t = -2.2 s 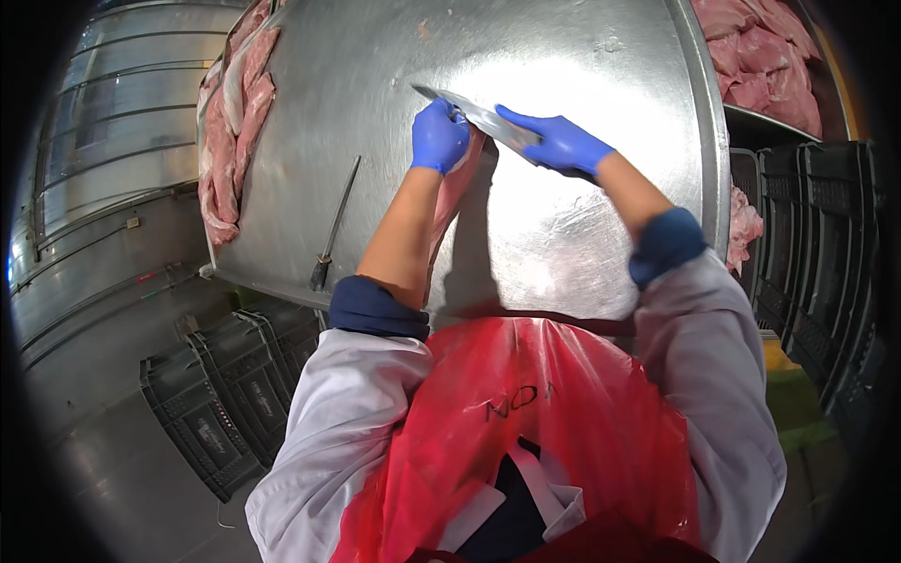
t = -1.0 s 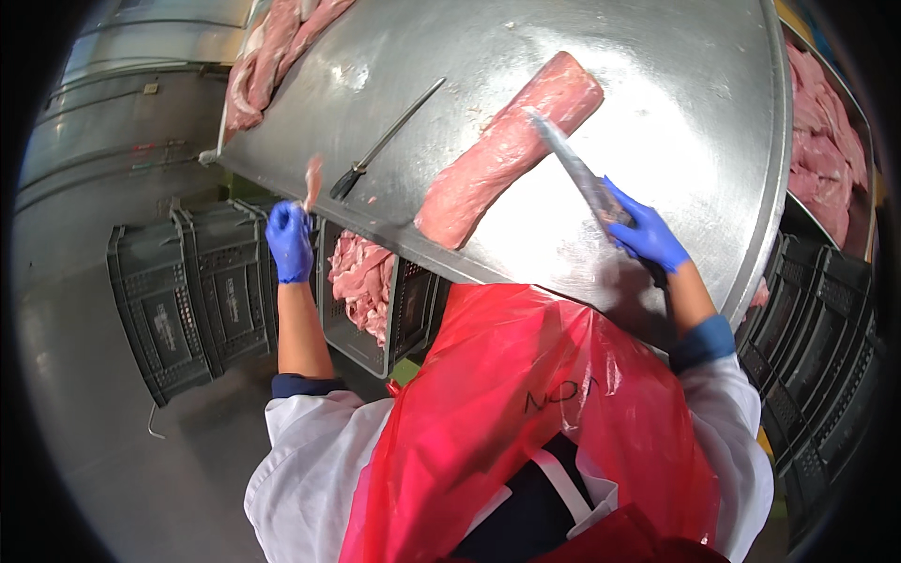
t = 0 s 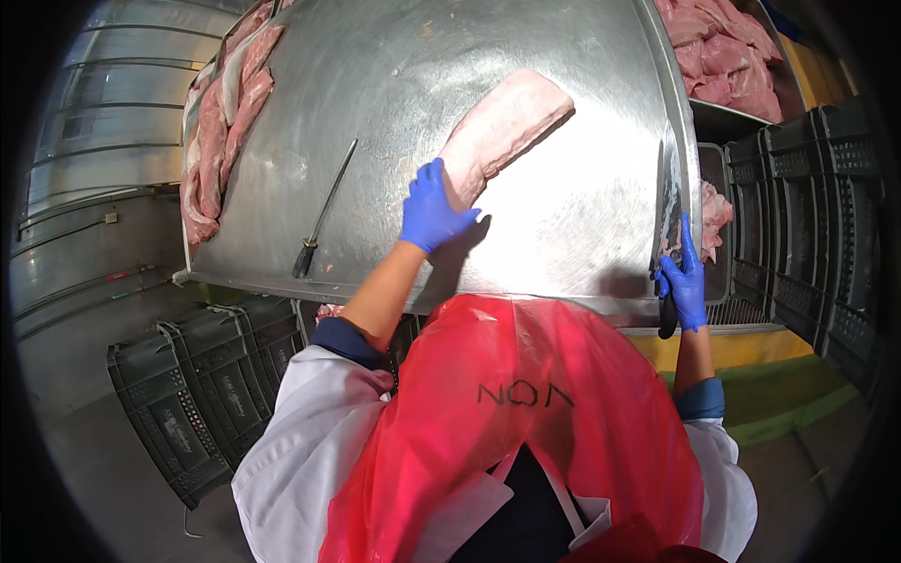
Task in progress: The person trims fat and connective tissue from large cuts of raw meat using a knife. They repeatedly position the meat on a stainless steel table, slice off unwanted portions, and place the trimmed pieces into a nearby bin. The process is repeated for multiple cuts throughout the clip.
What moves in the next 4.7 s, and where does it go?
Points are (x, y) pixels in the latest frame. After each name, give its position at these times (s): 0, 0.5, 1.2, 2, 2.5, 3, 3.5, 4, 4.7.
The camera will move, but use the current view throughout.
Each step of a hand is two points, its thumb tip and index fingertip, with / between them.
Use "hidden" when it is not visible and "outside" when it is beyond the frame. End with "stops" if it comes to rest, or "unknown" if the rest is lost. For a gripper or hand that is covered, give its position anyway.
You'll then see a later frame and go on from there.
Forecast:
large black-handled knife: (670, 236) (687, 238) (698, 267) (700, 243) (652, 156) (628, 135) (644, 194) (634, 200) (614, 226)
long pork loin: (490, 141) (526, 191) (542, 190) (534, 168) (541, 185) stops
thin strip of fat: hidden hidden hidden hidden hidden hidden hidden (594, 134) (572, 132)
left hand: (472, 208)/(434, 162) (523, 245)/(518, 233) (635, 224)/(641, 206) (634, 161)/(631, 155) (619, 131)/(609, 130) (614, 121)/(602, 122) (607, 111)/(599, 114) (602, 101)/(593, 104) (571, 74)/(565, 78)
right hand: (662, 258)/(684, 218) (676, 261)/(700, 228) (681, 291)/(715, 263) (685, 270)/(715, 240) (644, 171)/(671, 133) (638, 171)/(638, 127) (654, 213)/(641, 169) (643, 219)/(634, 177) (631, 252)/(618, 206)

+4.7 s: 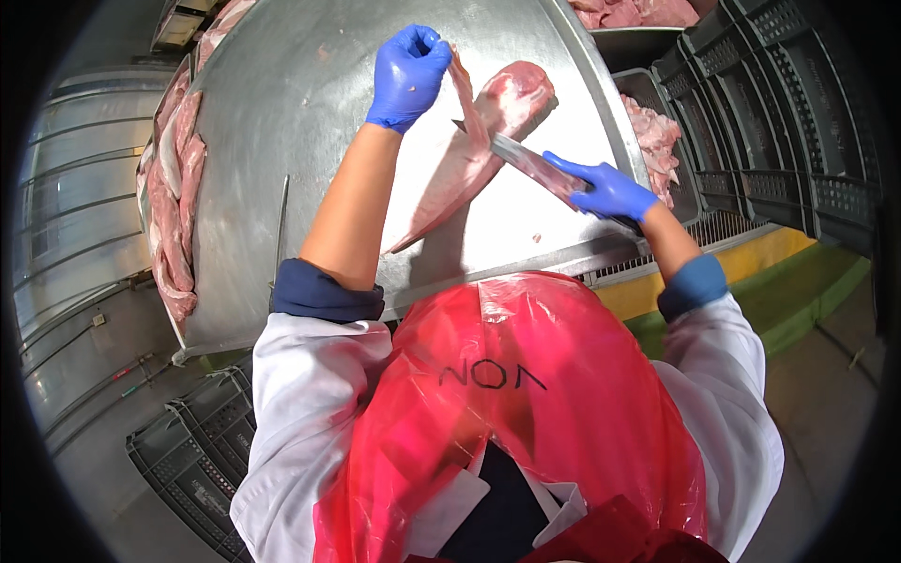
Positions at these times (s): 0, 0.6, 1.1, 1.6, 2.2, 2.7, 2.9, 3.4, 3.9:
large black-handled knife: (546, 175) (501, 182) (481, 160) (467, 194) (432, 213) (401, 238) (425, 266) (444, 255) (548, 214)
thin strip of fat: (466, 96) (400, 112) (433, 178) (418, 190) (371, 232) (303, 278) (270, 304) (208, 343) (699, 105)
left hand: (447, 43)/(442, 49) (348, 65)/(347, 66) (424, 194)/(417, 166) (408, 174)/(408, 144) (358, 201)/(361, 168) (288, 247)/(278, 214) (237, 287)/(222, 265) (197, 332)/(188, 319) (699, 184)/(703, 73)
right hand: (572, 195)/(545, 154) (517, 202)/(499, 168) (497, 184)/(477, 135) (469, 206)/(449, 167) (446, 231)/(425, 197) (397, 254)/(371, 208) (446, 286)/(422, 240) (465, 277)/(446, 233) (568, 252)/(568, 199)

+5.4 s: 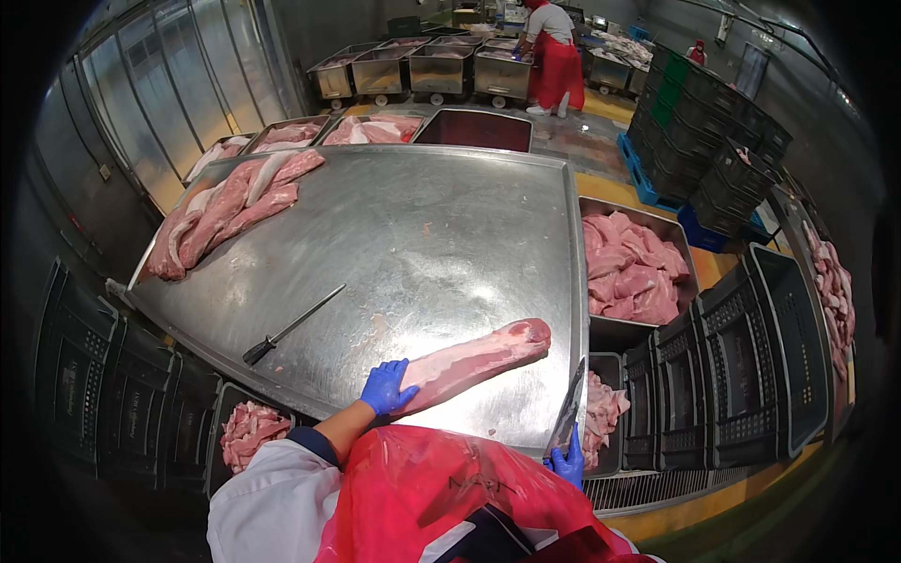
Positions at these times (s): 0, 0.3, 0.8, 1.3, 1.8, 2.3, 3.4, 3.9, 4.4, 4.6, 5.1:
large black-handled knife: (566, 419) (566, 419) (566, 416) (564, 419) (557, 384) (542, 389) (508, 380) (567, 400) (507, 347) (507, 359) (500, 354)
left hand: (417, 390)/(405, 361) (417, 390)/(405, 361) (417, 389)/(406, 361) (417, 389)/(404, 360) (411, 388)/(401, 357) (412, 392)/(403, 361) (415, 387)/(421, 361) (506, 359)/(504, 344) (497, 324)/(487, 328) (498, 320)/(488, 327) (497, 315)/(491, 319)
right hand: (552, 451)/(575, 425) (552, 450)/(575, 425) (553, 450)/(575, 424) (551, 451)/(573, 427) (548, 397)/(563, 377) (543, 408)/(553, 378) (498, 390)/(526, 368) (553, 413)/(584, 390) (505, 358)/(520, 327) (506, 369)/(514, 335) (497, 363)/(504, 331)

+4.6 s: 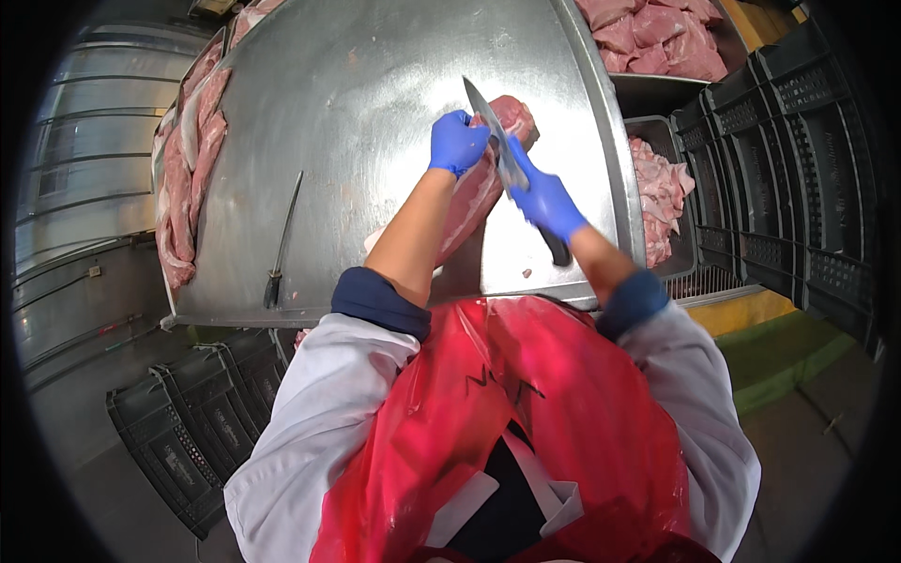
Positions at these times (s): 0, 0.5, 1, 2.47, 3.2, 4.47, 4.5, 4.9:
large black-handled knife: (514, 172) (502, 167) (505, 220) (459, 234) (532, 221) (576, 243) (579, 248) (588, 229)
long pale strip of fat: hidden (479, 136) (450, 153) (226, 302) (237, 371) stops
left hand: (483, 122)/(475, 135) (478, 117)/(473, 124) (477, 103)/(474, 109) (372, 131)/(373, 121) (161, 74)/(152, 51) (141, 122)/(136, 115) (153, 117)/(147, 110) (444, 206)/(430, 151)
right hand: (516, 185)/(510, 136) (503, 181)/(496, 135) (507, 235)/(502, 185) (479, 269)/(472, 223) (534, 253)/(551, 201) (570, 266)/(595, 221) (572, 267)/(598, 224) (574, 255)/(608, 219)

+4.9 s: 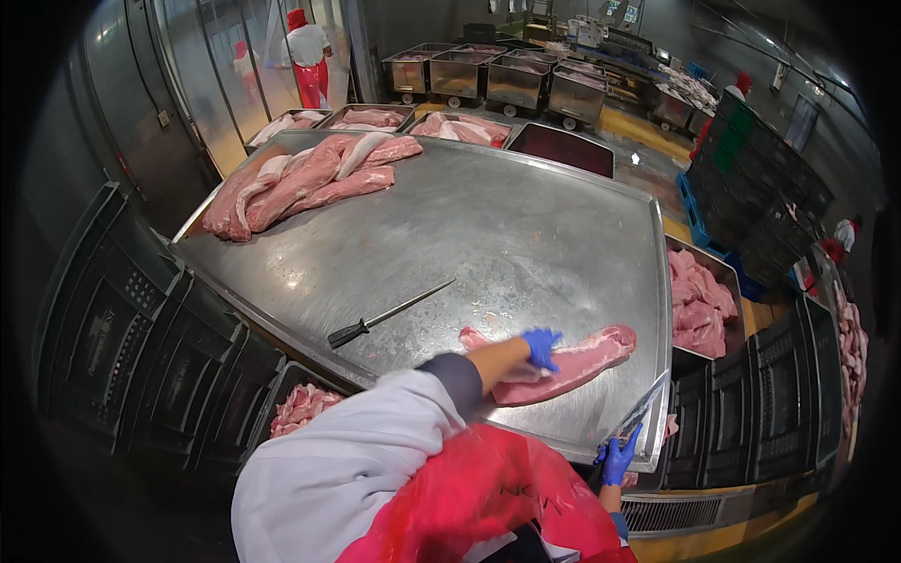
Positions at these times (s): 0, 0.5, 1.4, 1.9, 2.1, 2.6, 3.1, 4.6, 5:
large black-handled knife: (628, 425) (612, 417) (556, 404) (536, 392) (532, 421) (508, 406) (597, 388) (598, 353) (594, 355)
long pale strip of fat: (481, 346) (532, 353) (578, 343) (560, 344) (533, 338) (526, 344) (744, 357) hidden hidden
left hand: (554, 372)/(559, 333) (530, 368)/(539, 347) (536, 327)/(538, 318) (530, 325)/(533, 318) (512, 308)/(512, 302) (522, 317)/(532, 310) (699, 325)/(701, 304) (583, 342)/(573, 350) (590, 338)/(583, 345)
right hand: (613, 440)/(642, 423) (600, 428)/(626, 413) (561, 420)/(560, 387) (541, 400)/(541, 367) (539, 434)/(535, 401) (509, 417)/(506, 383) (592, 398)/(605, 371) (597, 360)/(611, 337) (593, 362)/(598, 334)

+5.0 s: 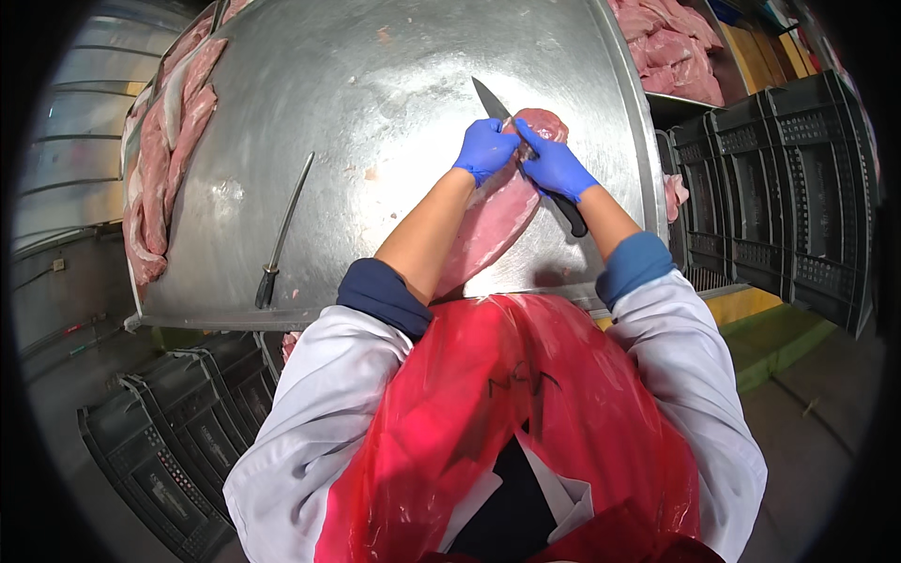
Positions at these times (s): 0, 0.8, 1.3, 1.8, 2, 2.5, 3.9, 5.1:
large black-handled knife: (528, 155) (530, 234) (485, 256) (409, 280) (404, 304) (569, 170) (434, 144) (466, 168)
wide pink meat trimming: hidden (498, 142) (445, 160) (263, 335) (201, 380) hidden hidden hidden
left hand: (512, 132)/(508, 144) (498, 108)/(489, 114) (394, 101)/(396, 108) (150, 309)/(149, 306) (143, 420)/(126, 400) (291, 381)/(272, 373) (392, 300)/(374, 288) (414, 174)/(412, 180)
right hand: (532, 164)/(522, 123) (539, 242)/(524, 197) (484, 256)/(467, 213) (414, 287)/(403, 251) (412, 317)/(392, 283) (570, 188)/(578, 140) (456, 144)/(417, 137) (486, 170)/(441, 160)

